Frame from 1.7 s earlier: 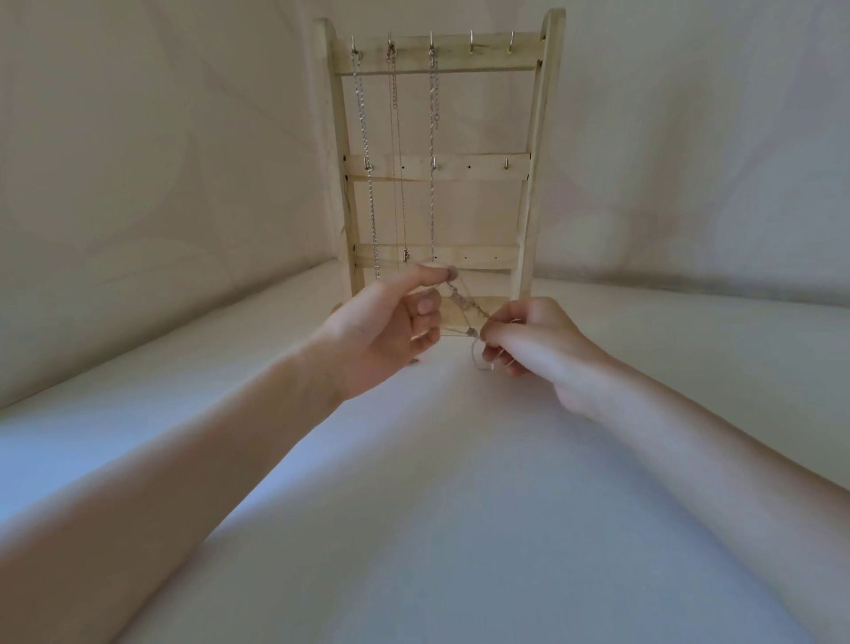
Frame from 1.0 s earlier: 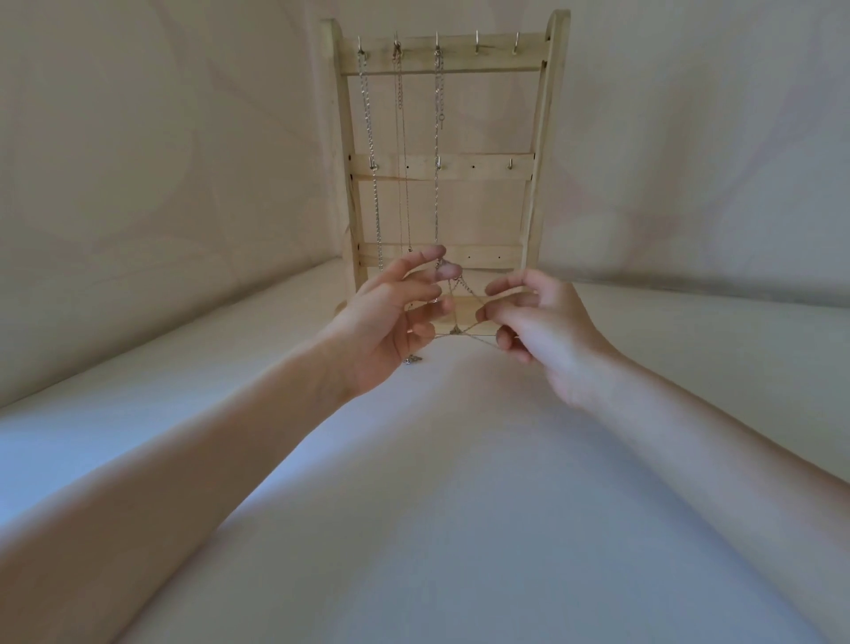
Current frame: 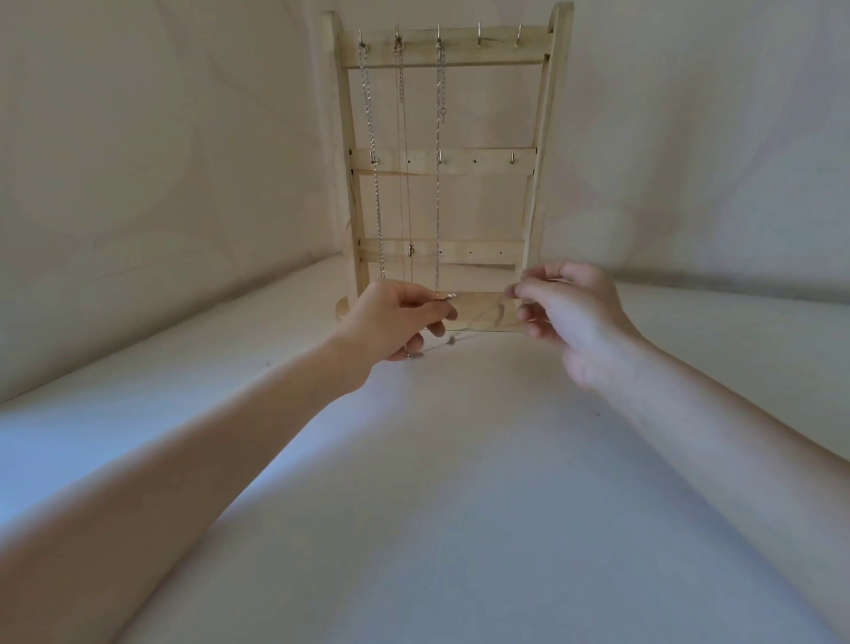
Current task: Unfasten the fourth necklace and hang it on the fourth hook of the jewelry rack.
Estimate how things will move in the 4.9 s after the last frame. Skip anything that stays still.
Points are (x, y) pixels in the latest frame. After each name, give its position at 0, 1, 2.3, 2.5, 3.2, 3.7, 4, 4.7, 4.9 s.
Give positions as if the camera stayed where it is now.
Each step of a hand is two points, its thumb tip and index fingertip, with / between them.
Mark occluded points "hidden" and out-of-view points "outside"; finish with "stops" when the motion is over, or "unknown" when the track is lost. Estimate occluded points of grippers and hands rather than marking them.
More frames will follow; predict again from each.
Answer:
thin necklace with rectangular pendant: (467, 313) (469, 321) (466, 344) (467, 344) (458, 327) (460, 349) (463, 338) (470, 343) (468, 333)
left hand: (444, 308)/(453, 321) (392, 242)/(457, 292) (473, 321)/(470, 317) (472, 318)/(471, 318) (455, 286)/(462, 297) (461, 319)/(465, 322) (471, 306)/(476, 319) (483, 316)/(481, 316) (472, 302)/(469, 306)
right hand: (515, 296)/(520, 279) (469, 298)/(464, 303) (468, 320)/(474, 323) (468, 317)/(474, 322) (460, 283)/(462, 285) (455, 318)/(469, 316) (470, 309)/(479, 313) (484, 303)/(495, 305) (492, 309)/(505, 306)

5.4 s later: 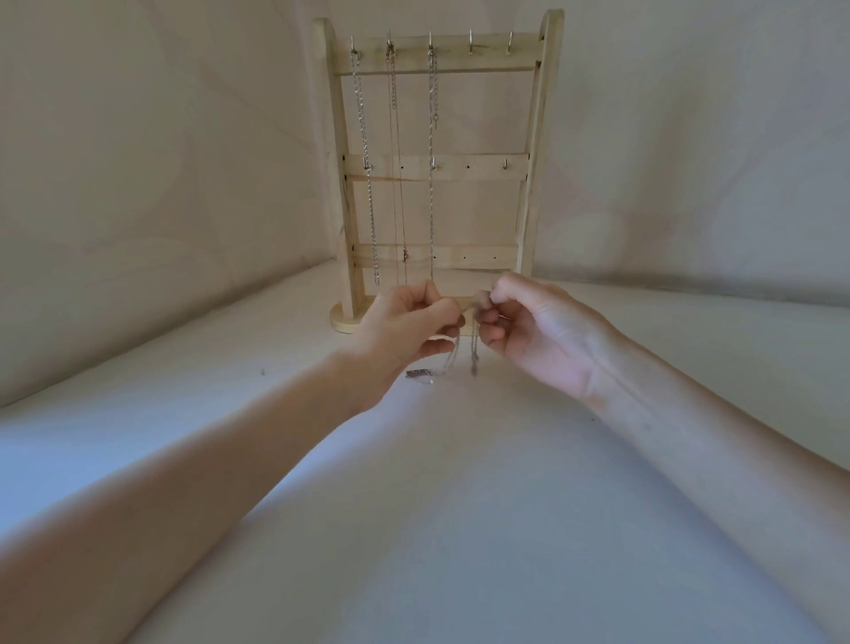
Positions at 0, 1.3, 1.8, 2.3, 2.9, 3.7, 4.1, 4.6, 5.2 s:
thin necklace with rectangular pendant: (460, 339) (440, 300) (434, 330) (444, 344) (450, 320) (466, 329) (463, 340) (464, 345) (462, 352)
left hand: (457, 316)/(445, 319) (416, 287)/(409, 286) (424, 299)/(426, 291) (440, 303)/(447, 294) (438, 325)/(443, 319) (443, 320)/(453, 323) (442, 332)/(451, 330) (451, 319)/(460, 319) (453, 342)/(454, 332)
right hand: (479, 305)/(497, 292) (501, 277)/(508, 267) (487, 352)/(460, 353) (436, 345)/(435, 335) (486, 285)/(471, 301) (498, 286)/(489, 270) (520, 323)/(485, 292) (464, 343)/(446, 345) (468, 341)/(465, 344)

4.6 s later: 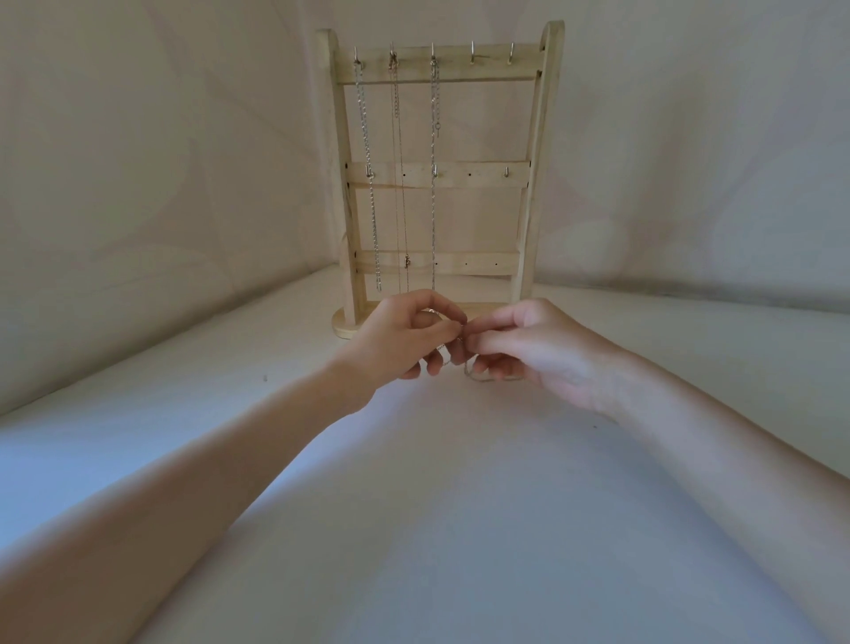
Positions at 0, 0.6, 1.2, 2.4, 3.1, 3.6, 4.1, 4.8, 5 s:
left hand: (454, 326)/(462, 326) (455, 349)/(456, 338) (443, 321)/(455, 323) (459, 315)/(469, 330) (457, 300)/(462, 314) (469, 323)/(470, 330) (470, 329)/(470, 343) (465, 314)/(473, 328) (466, 332)/(468, 346)
right hand: (466, 350)/(448, 351) (470, 348)/(467, 351) (484, 306)/(477, 318) (481, 311)/(473, 314) (463, 322)/(462, 329) (466, 326)/(477, 332) (465, 326)/(464, 336) (467, 321)/(471, 328) (469, 336)/(472, 342)

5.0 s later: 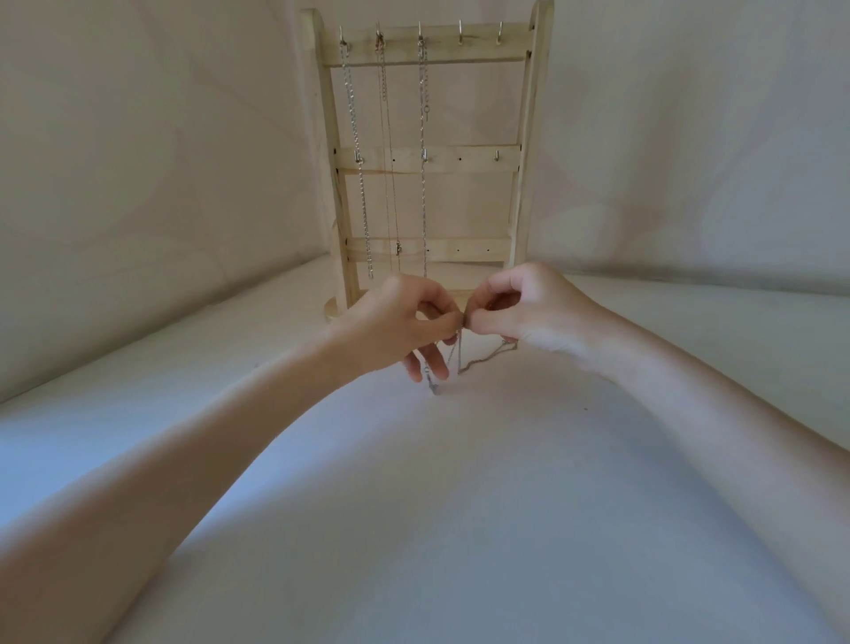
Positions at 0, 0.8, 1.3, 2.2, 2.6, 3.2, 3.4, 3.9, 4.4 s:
thin necklace with rectangular pendant: (458, 353) (448, 343) (440, 336) (439, 310) (439, 324) (432, 341) (434, 361) (435, 355) (430, 354)
left hand: (457, 318)/(459, 332) (437, 291)/(438, 306) (423, 303)/(425, 306) (428, 265)/(435, 245) (421, 304)/(428, 289) (397, 298)/(422, 294) (383, 278)/(405, 277) (449, 251)/(462, 264) (342, 223)/(393, 269)
right hand: (460, 322)/(463, 327) (484, 306)/(493, 303) (481, 265)/(489, 271) (449, 359)/(438, 309) (453, 354)/(442, 314) (480, 349)/(475, 281) (489, 354)/(489, 318) (441, 321)/(435, 309) (498, 256)/(483, 264)

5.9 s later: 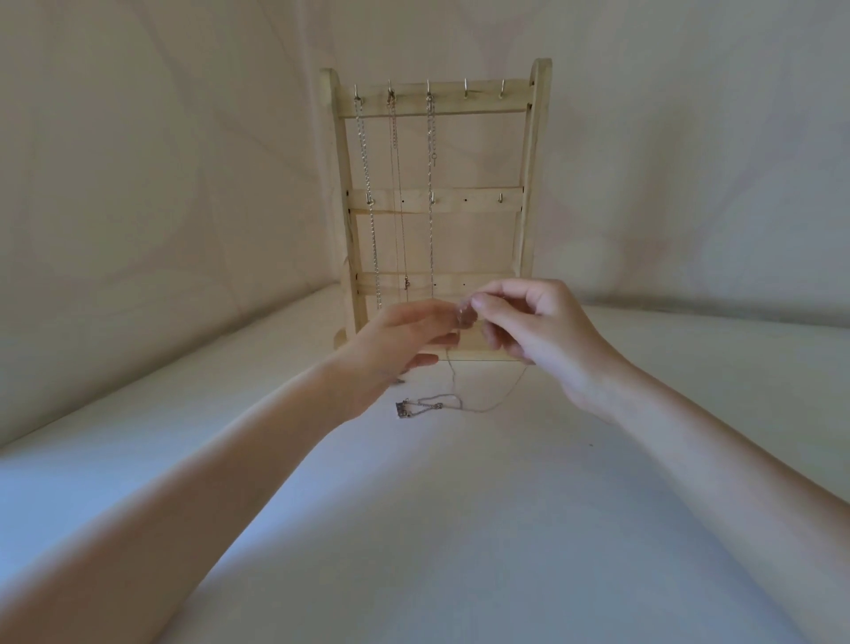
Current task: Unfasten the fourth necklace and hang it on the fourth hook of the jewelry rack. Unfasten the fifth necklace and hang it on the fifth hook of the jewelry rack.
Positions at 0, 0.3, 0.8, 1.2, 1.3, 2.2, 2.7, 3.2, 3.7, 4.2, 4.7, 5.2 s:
thin necklace with rectangular pendant: (454, 385) (450, 380) (435, 321) (470, 185) (470, 182) (472, 218) (460, 222) stops
dark silver necklace with butterfly-like pendant: (397, 381) (397, 381) (397, 381) (397, 381) (397, 381) (397, 381) (397, 381) (397, 381) (397, 381) (395, 374) (451, 377) (456, 375)
left hand: (459, 316)/(480, 318) (468, 301)/(484, 321) (450, 192)/(460, 207) (438, 110)/(442, 119) (435, 105)/(439, 114) (438, 153)/(453, 159) (445, 195)/(455, 200) (445, 222)/(452, 227) (431, 228)/(435, 227) (397, 366)/(391, 367) (435, 377)/(448, 355) (449, 365)/(456, 356)
right hand: (474, 297)/(457, 313) (488, 289)/(470, 308) (464, 193)/(455, 204) (473, 56)/(473, 57) (467, 54)/(471, 54) (485, 121)/(478, 125) (467, 191)/(467, 202) (469, 238)/(471, 253) (473, 247)/(476, 256) (426, 356)/(417, 367) (463, 352)/(469, 361) (463, 348)/(463, 345)

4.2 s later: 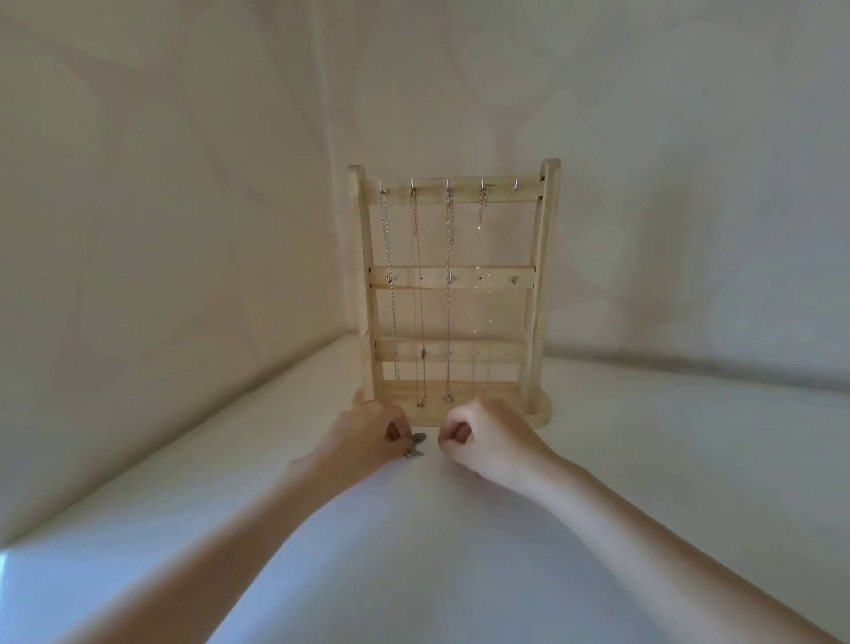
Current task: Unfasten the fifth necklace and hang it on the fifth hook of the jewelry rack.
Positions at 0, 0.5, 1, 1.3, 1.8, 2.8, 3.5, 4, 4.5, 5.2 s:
dark silver necklace with butterfly-like pendant: (413, 445) (469, 454) (475, 452) (465, 459) (473, 462) (472, 471) (468, 453) (479, 443) (469, 443) (472, 451)
left hand: (416, 439)/(409, 438) (454, 452)/(467, 434) (468, 444)/(475, 436) (460, 448)/(471, 455) (477, 444)/(476, 447) (477, 447)/(466, 436) (461, 424)/(461, 425) (469, 438)/(463, 440) (462, 425)/(472, 425) (475, 424)/(478, 456)
right hand: (445, 434)/(436, 442) (481, 430)/(487, 441) (481, 429)/(482, 427) (485, 432)/(483, 424) (477, 434)/(477, 421) (473, 448)/(471, 430) (463, 431)/(469, 406) (480, 434)/(474, 438) (478, 433)/(473, 434) (482, 429)/(479, 432)

